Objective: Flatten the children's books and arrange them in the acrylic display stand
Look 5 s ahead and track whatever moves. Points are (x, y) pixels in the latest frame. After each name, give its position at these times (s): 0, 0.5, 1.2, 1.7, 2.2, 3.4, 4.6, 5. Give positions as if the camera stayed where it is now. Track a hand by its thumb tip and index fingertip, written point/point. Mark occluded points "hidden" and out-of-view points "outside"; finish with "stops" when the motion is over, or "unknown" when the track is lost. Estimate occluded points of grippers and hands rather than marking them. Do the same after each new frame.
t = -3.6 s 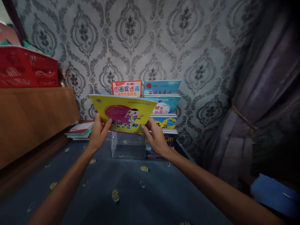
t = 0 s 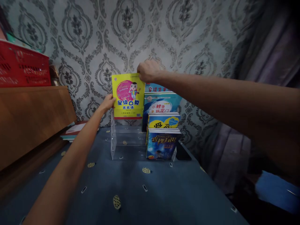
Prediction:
left hand: (117, 99)/(116, 98) (117, 98)/(114, 95) (117, 93)/(118, 96) (118, 93)/(118, 96) stops
right hand: (139, 77)/(138, 76) (140, 78)/(138, 76) (141, 78)/(137, 79) (140, 69)/(147, 78) (142, 76)/(145, 81) (149, 84)/(147, 79) (145, 85)/(144, 81) (146, 82)/(143, 79)

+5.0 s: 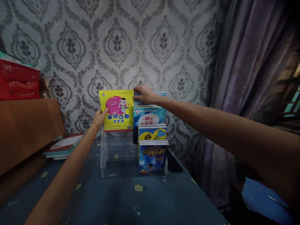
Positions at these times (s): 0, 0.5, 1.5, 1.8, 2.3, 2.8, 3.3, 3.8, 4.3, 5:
left hand: (109, 108)/(109, 109) (109, 108)/(107, 108) (110, 107)/(108, 108) (110, 108)/(108, 108) (109, 108)/(109, 108) (109, 108)/(108, 107) (109, 107)/(107, 106) (105, 107)/(101, 108) (86, 149)/(87, 147) (64, 158)/(67, 149)
right hand: (134, 97)/(132, 94) (134, 97)/(133, 93) (140, 98)/(139, 95) (133, 97)/(137, 94) (134, 96)/(137, 95) (134, 97)/(135, 94) (133, 99)/(132, 90) (133, 98)/(132, 92) (119, 208)/(112, 213) (115, 219)/(109, 222)

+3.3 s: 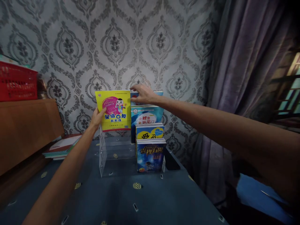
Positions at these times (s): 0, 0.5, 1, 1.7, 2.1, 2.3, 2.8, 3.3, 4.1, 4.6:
reddish-brown book with white text panel: (64, 143) (64, 143) (64, 143) (64, 144) (63, 145) (64, 145) (63, 145) (65, 149) (74, 175) (74, 179)
left hand: (107, 107)/(105, 106) (103, 107)/(100, 108) (85, 149)/(85, 147) (63, 159)/(66, 150) (65, 155)/(69, 149) (66, 151)/(68, 151) (65, 153)/(67, 151) (64, 160)/(70, 151) (74, 191)/(78, 182) (79, 165)/(76, 162)
right hand: (131, 99)/(129, 90) (131, 98)/(129, 92) (117, 206)/(111, 210) (113, 216)/(108, 219) (113, 215)/(107, 220) (114, 216)/(108, 220) (114, 215)/(108, 219) (114, 216)/(109, 220) (113, 216)/(109, 222) (113, 217)/(108, 223)

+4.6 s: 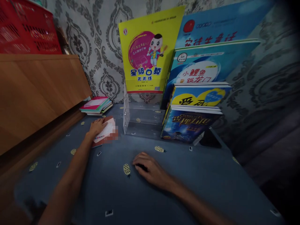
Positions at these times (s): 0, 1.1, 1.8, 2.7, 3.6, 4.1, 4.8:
yellow children's workbook with cartoon cover: (148, 54) (148, 54) (148, 54) (148, 54) (148, 54) (148, 54) (144, 62)
reddish-brown book with white text panel: (104, 131) (115, 150) (147, 173) (179, 188) (181, 177) stops
left hand: (107, 122)/(105, 119) (113, 136)/(106, 134) (137, 162)/(127, 155) (170, 182)/(170, 168) (166, 175)/(165, 168) (158, 162)/(159, 157) (161, 29)/(163, 14)
right hand: (136, 166)/(131, 168) (141, 158)/(136, 156) (152, 214)/(148, 194) (178, 197)/(171, 171) (186, 192)/(180, 168) (192, 188)/(185, 168) (206, 13)/(196, 17)

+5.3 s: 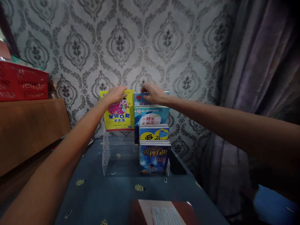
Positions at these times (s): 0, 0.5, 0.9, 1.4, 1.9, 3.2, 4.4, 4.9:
reddish-brown book with white text panel: (164, 215) (164, 215) (164, 215) (164, 215) (164, 215) (164, 215) outside outside
left hand: (126, 95)/(126, 94) (126, 94)/(125, 94) (127, 93)/(125, 96) (128, 93)/(129, 93) (129, 93)/(129, 94) (126, 123)/(130, 119) (142, 216)/(144, 208) (135, 206)/(137, 200)
right hand: (145, 96)/(141, 95) (143, 96)/(139, 96) (142, 97)/(139, 95) (142, 97)/(139, 95) (142, 96)/(139, 95) (161, 134)/(152, 132) outside/(166, 208) (173, 218)/(165, 200)

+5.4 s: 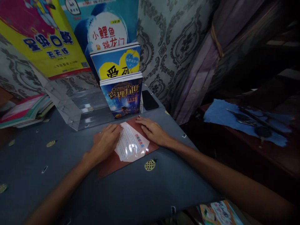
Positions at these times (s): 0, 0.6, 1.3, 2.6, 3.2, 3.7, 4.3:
reddish-brown book with white text panel: (126, 145) (124, 141) (125, 145) (123, 163) (124, 164) (127, 157) (117, 159)
left hand: (119, 133)/(124, 131) (148, 149)/(151, 142) (129, 142)/(133, 134) (107, 151)/(107, 145) (121, 198)/(129, 172) (99, 156)/(115, 147) (114, 134)/(118, 129)
right hand: (141, 126)/(133, 122) (144, 124)/(135, 121) (139, 127)/(134, 123) (147, 164)/(141, 150) (134, 147)/(131, 141) (153, 157)/(150, 153) (121, 144)/(117, 141)

